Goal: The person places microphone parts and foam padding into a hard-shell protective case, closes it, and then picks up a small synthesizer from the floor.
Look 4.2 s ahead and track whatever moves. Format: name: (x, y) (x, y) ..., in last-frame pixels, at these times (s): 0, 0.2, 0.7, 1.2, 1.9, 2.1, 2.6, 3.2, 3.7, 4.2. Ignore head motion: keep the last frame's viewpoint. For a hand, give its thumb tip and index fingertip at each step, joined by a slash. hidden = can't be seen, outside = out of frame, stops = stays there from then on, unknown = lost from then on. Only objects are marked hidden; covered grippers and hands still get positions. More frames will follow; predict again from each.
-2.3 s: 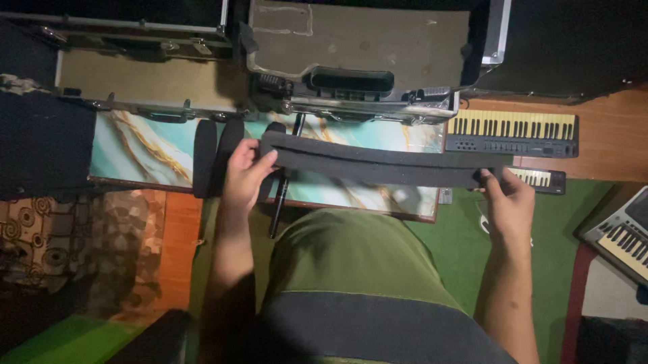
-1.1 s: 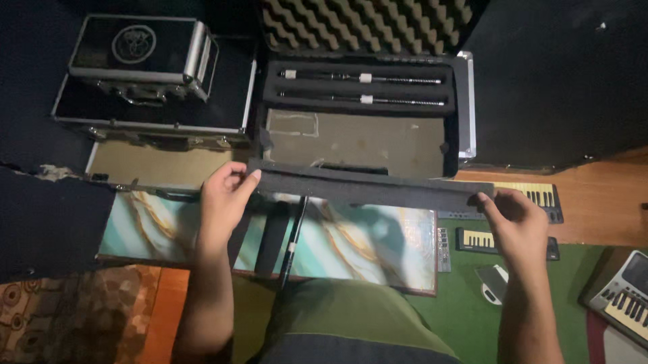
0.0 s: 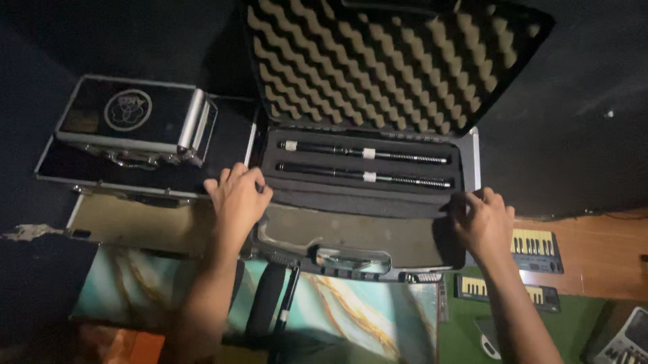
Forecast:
black shotgun microphone: (287, 305) (287, 305) (287, 305) (287, 305) (287, 305) (287, 305) (287, 305) (287, 305) (287, 314) (281, 328)
left hand: (267, 189)/(260, 187) (269, 186)/(262, 182) (334, 216)/(338, 176) (330, 207)/(332, 171) (337, 245)/(330, 189) (359, 332)/(354, 277) outside/(317, 350) outside (282, 345)/(277, 348) (272, 359)/(261, 355)
right hand: (455, 212)/(460, 198) (450, 209)/(460, 197) (407, 221)/(404, 185) (394, 223)/(403, 185) (416, 253)/(429, 214) (426, 316)/(437, 280) (400, 363)/(402, 334) (304, 344)/(295, 326) (314, 273)/(318, 269) (314, 286)/(297, 281)

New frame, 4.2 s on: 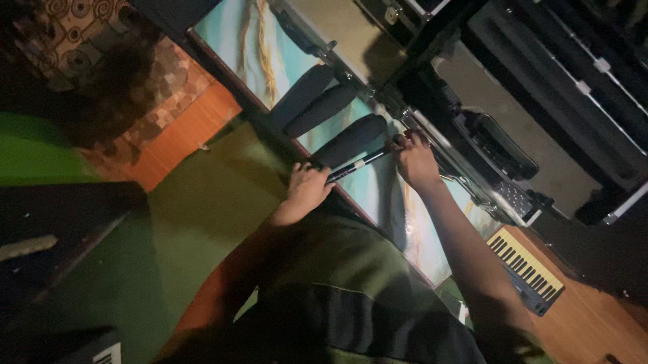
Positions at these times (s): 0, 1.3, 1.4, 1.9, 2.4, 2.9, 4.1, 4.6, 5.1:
black shotgun microphone: (352, 168) (491, 232) (496, 221) (554, 106) (551, 93) (545, 94) (554, 97) stops
left hand: (331, 183)/(325, 175) (443, 187)/(460, 174) (443, 174)/(460, 162) (503, 57)/(519, 41) (504, 44)/(519, 31) (480, 53)/(496, 37) (424, 170)/(453, 137) (368, 155)/(376, 128) (336, 149)/(335, 125)
right hand: (403, 157)/(390, 144) (535, 306)/(563, 290) (540, 299)/(570, 277) (604, 200)/(632, 168) (600, 166)/(613, 154) (596, 172)/(608, 153) (477, 249)/(513, 238) (448, 196)/(459, 176) (398, 155)/(399, 138)

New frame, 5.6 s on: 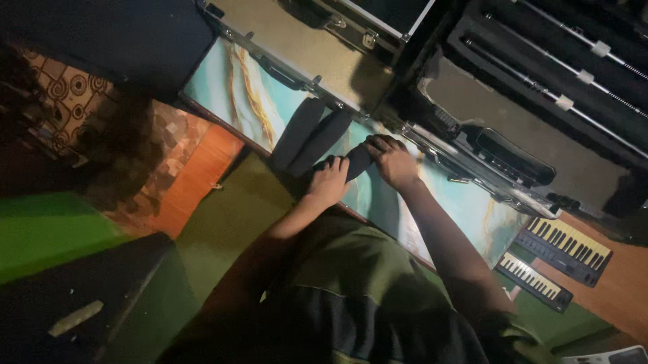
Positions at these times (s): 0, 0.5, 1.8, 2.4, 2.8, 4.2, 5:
black foam windscreen: (351, 164) (367, 170) (470, 216) (503, 112) (492, 95) (495, 101) (495, 101)
left hand: (348, 184)/(344, 159) (346, 179)/(355, 158) (452, 204)/(447, 185) (472, 92)/(493, 80) (455, 77)/(466, 65) (448, 150)/(467, 108) (335, 173)/(328, 144)
right hand: (378, 158)/(367, 145) (393, 183)/(393, 161) (487, 248)/(507, 239) (531, 145)/(552, 132) (523, 129)/(540, 110) (532, 192)/(573, 169) (410, 176)/(419, 150)

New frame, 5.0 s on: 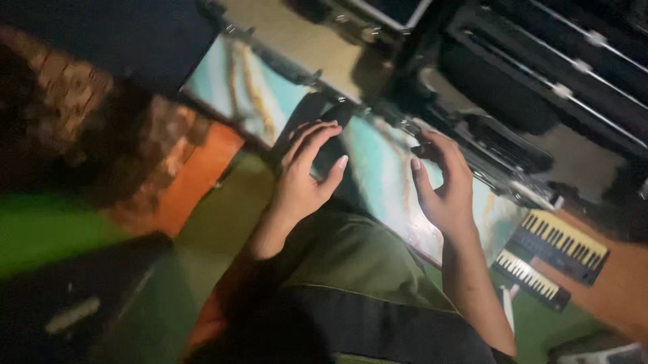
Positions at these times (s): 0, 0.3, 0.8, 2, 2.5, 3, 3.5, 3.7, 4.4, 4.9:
black foam windscreen: (330, 136) (330, 136) (318, 137) (357, 153) (493, 206) (547, 216) (613, 166) (594, 143) (581, 143) (583, 146)
left hand: (343, 158)/(337, 128) (301, 164)/(288, 140) (310, 162)/(305, 145) (323, 156)/(328, 131) (445, 192)/(495, 185) (512, 207)/(543, 186) (571, 144)/(587, 130) (551, 128)/(565, 116) (536, 118)/(557, 118) (538, 117)/(549, 125)
right hand: (416, 162)/(425, 136) (372, 148)/(373, 121) (358, 129)/(338, 114) (394, 176)/(404, 150) (514, 248)/(530, 199) (553, 245)/(584, 219) (631, 197)/outside (614, 169)/(635, 149) (617, 176)/(613, 157) (594, 169)/(612, 150)

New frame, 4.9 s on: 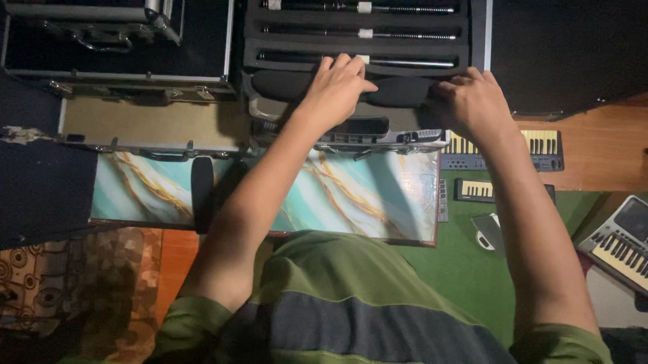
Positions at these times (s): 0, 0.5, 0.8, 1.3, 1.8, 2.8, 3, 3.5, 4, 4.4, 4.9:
black foam windscreen: (407, 92) (397, 89) (391, 88) (412, 90) (414, 92) (417, 91) (424, 87) stops
left hand: (360, 89)/(374, 90) (365, 96)/(364, 85) (358, 95)/(362, 78) (345, 94)/(346, 81) (342, 93)/(338, 77) (346, 98)/(342, 79) (351, 104)/(352, 72) (311, 177)/(302, 134) (209, 203)/(197, 178) (123, 225)/(105, 206) (222, 206)/(195, 190)
right hand: (436, 102)/(439, 79) (446, 109)/(447, 94) (418, 104)/(425, 70) (370, 115)/(377, 84) (349, 115)/(376, 75) (348, 121)/(365, 81) (347, 121)/(368, 77) (371, 192)/(380, 161) (275, 202)/(271, 173) (190, 203)/(178, 179) (215, 191)/(188, 180)

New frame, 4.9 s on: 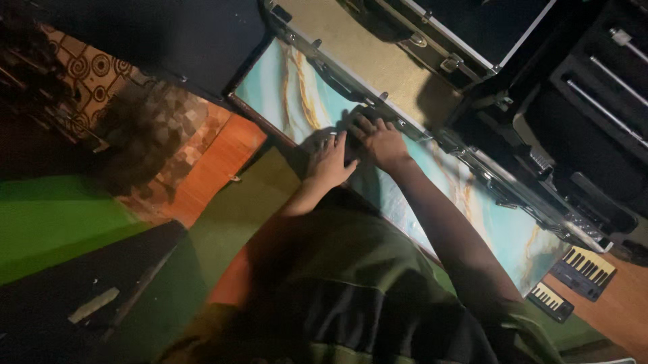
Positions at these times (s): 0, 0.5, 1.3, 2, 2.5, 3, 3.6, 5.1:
black foam windscreen: (350, 142) (364, 152) (540, 256) (590, 250) (609, 191) (599, 184) (618, 190) (537, 160)
left hand: (354, 164)/(341, 133) (353, 166)/(355, 140) (520, 259)/(542, 232) (576, 246)/(585, 229) (610, 183)/(604, 174) (598, 173)/(599, 173) (597, 172)/(595, 165) (482, 206)/(480, 196)
right hand: (365, 150)/(350, 124) (383, 162)/(378, 139) (525, 276)/(564, 263) (587, 272)/(609, 256) (626, 203)/(637, 198) (610, 207)/(632, 192) (639, 240)/outside (503, 221)/(513, 212)

